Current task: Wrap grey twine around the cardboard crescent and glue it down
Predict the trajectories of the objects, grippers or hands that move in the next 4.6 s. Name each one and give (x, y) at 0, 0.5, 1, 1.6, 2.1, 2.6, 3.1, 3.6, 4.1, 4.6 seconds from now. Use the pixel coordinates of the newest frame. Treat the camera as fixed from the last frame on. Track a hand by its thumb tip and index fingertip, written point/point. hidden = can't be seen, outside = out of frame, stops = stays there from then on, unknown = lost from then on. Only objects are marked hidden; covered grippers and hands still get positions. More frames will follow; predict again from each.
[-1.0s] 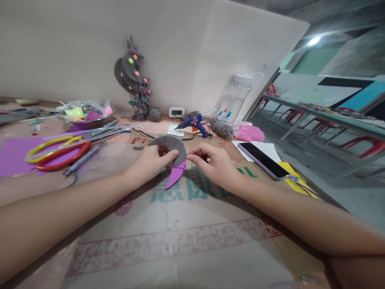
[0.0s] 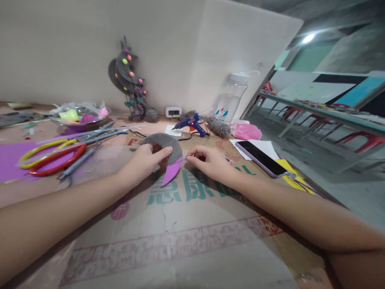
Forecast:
purple cardboard crescent wrapped in grey twine: (173, 145) (175, 147) (176, 148) (176, 148) (177, 148) (183, 150) (186, 147) (187, 146) (183, 153) (186, 148)
left hand: (174, 148)/(173, 152) (176, 150)/(173, 156) (178, 152)/(175, 157) (177, 150)/(175, 155) (178, 150)/(177, 153) (182, 158)/(175, 169) (180, 162)/(177, 171) (181, 161)/(176, 172) (180, 154)/(175, 167) (179, 154)/(175, 164)
right hand: (188, 158)/(188, 161) (189, 155)/(188, 158) (189, 154)/(189, 157) (188, 155)/(188, 159) (194, 146)/(189, 148) (190, 151)/(193, 159) (194, 147)/(197, 156) (195, 146)/(198, 155) (190, 153)/(193, 160) (194, 148)/(196, 156)

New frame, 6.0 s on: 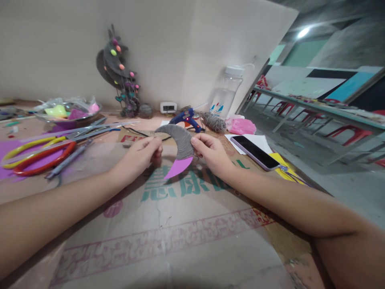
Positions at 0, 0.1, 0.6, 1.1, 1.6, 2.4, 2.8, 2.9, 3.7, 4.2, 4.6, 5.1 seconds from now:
purple cardboard crescent wrapped in grey twine: (182, 140) (181, 143) (168, 141) (166, 139) (166, 139) (169, 142) (171, 144) (171, 144) (176, 144) (175, 141) stops
pink thread snips: hidden hidden (221, 154) (207, 146) (205, 133) (194, 152) (196, 150) stops
right hand: (192, 138)/(194, 148) (189, 141)/(192, 150) (181, 150)/(181, 149) (210, 149)/(213, 147) (210, 141)/(205, 135) (180, 158)/(180, 159) (181, 154)/(182, 157) (181, 154)/(183, 157) (184, 149)/(187, 153) (183, 150)/(186, 155) stops

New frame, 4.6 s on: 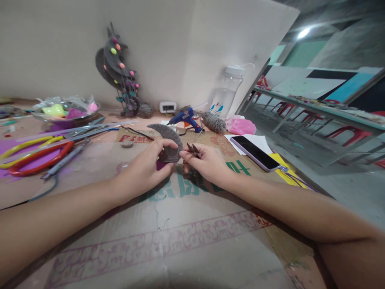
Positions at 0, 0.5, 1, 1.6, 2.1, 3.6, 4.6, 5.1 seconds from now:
left hand: (170, 163)/(176, 147) (170, 156)/(174, 147) (167, 147)/(165, 143) (170, 143)/(162, 159) (170, 145)/(168, 141) (171, 145)/(170, 151) (167, 142)/(167, 149) (171, 144)/(170, 150)
right hand: (180, 153)/(184, 159) (181, 152)/(183, 157) (178, 159)/(176, 161) (180, 155)/(180, 157) (180, 155)/(183, 158) (180, 155)/(180, 159) (185, 150)/(185, 153) (180, 156)/(182, 165)

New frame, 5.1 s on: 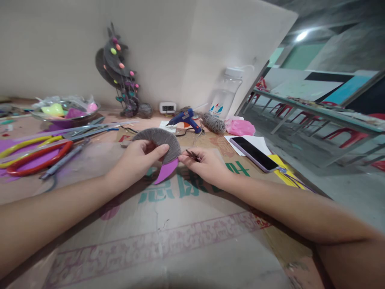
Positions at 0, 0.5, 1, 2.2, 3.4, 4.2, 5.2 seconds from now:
purple cardboard crescent wrapped in grey twine: (171, 143) (172, 144) (172, 144) (172, 144) (163, 137) (166, 139) (167, 140)
pink thread snips: (194, 157) (195, 156) (192, 158) (192, 157) (193, 155) (193, 153) (199, 149)
left hand: (171, 145)/(170, 151) (172, 146)/(172, 154) (172, 146)/(171, 152) (175, 153)/(161, 167) (164, 138)/(159, 152) (167, 141)/(162, 154) (166, 142)/(161, 155)
right hand: (180, 157)/(182, 166) (182, 155)/(187, 166) (176, 163)/(176, 167) (177, 160)/(180, 166) (180, 158)/(174, 160) (183, 162)/(183, 157) (182, 150)/(184, 155)

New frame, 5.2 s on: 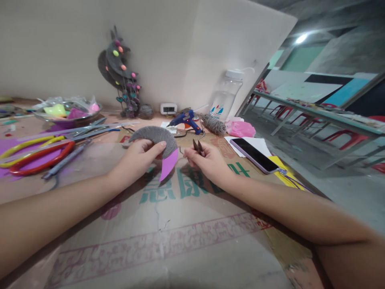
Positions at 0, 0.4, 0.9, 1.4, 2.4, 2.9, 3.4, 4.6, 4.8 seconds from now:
purple cardboard crescent wrapped in grey twine: (168, 140) (173, 143) (176, 145) (175, 144) (175, 145) (174, 144) (175, 146) (172, 143) (169, 141)
pink thread snips: (200, 150) (192, 157) (195, 155) (193, 155) (193, 157) (194, 154) (193, 155) (197, 150) (198, 154)
left hand: (168, 143)/(162, 156) (174, 148)/(165, 162) (174, 150)/(167, 165) (168, 144)/(168, 160) (176, 154)/(162, 168) (174, 151)/(161, 165) (176, 154)/(164, 169) (172, 149)/(162, 164) (169, 146)/(159, 161)
right hand: (184, 151)/(185, 156) (178, 160)/(179, 164) (178, 160)/(187, 167) (180, 158)/(186, 167) (179, 159)/(187, 169) (181, 157)/(187, 165) (182, 156)/(188, 168) (184, 152)/(183, 152) (184, 155)/(184, 155)

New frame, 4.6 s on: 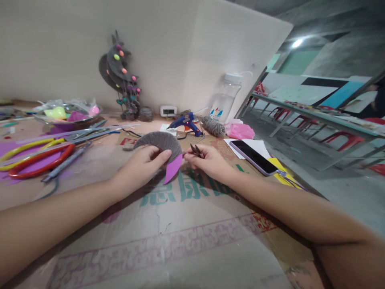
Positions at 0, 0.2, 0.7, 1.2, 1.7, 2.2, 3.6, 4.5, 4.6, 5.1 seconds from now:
purple cardboard crescent wrapped in grey twine: (172, 145) (169, 143) (168, 144) (168, 144) (169, 144) (169, 145) (163, 139) stops
blue hot glue gun: (185, 121) (185, 121) (185, 121) (185, 121) (185, 121) (196, 107) (204, 151) stops
left hand: (172, 151)/(162, 167) (169, 148)/(159, 163) (169, 148)/(161, 160) (169, 149)/(160, 161) (170, 149)/(159, 161) (170, 149)/(160, 161) (164, 145)/(162, 153) stops
right hand: (184, 154)/(183, 155) (184, 157)/(184, 157) (199, 134)/(193, 140) (203, 137)/(201, 131) (192, 132)/(191, 123) (189, 114)/(187, 116) (199, 158)/(201, 159) (198, 158)/(203, 159) stops

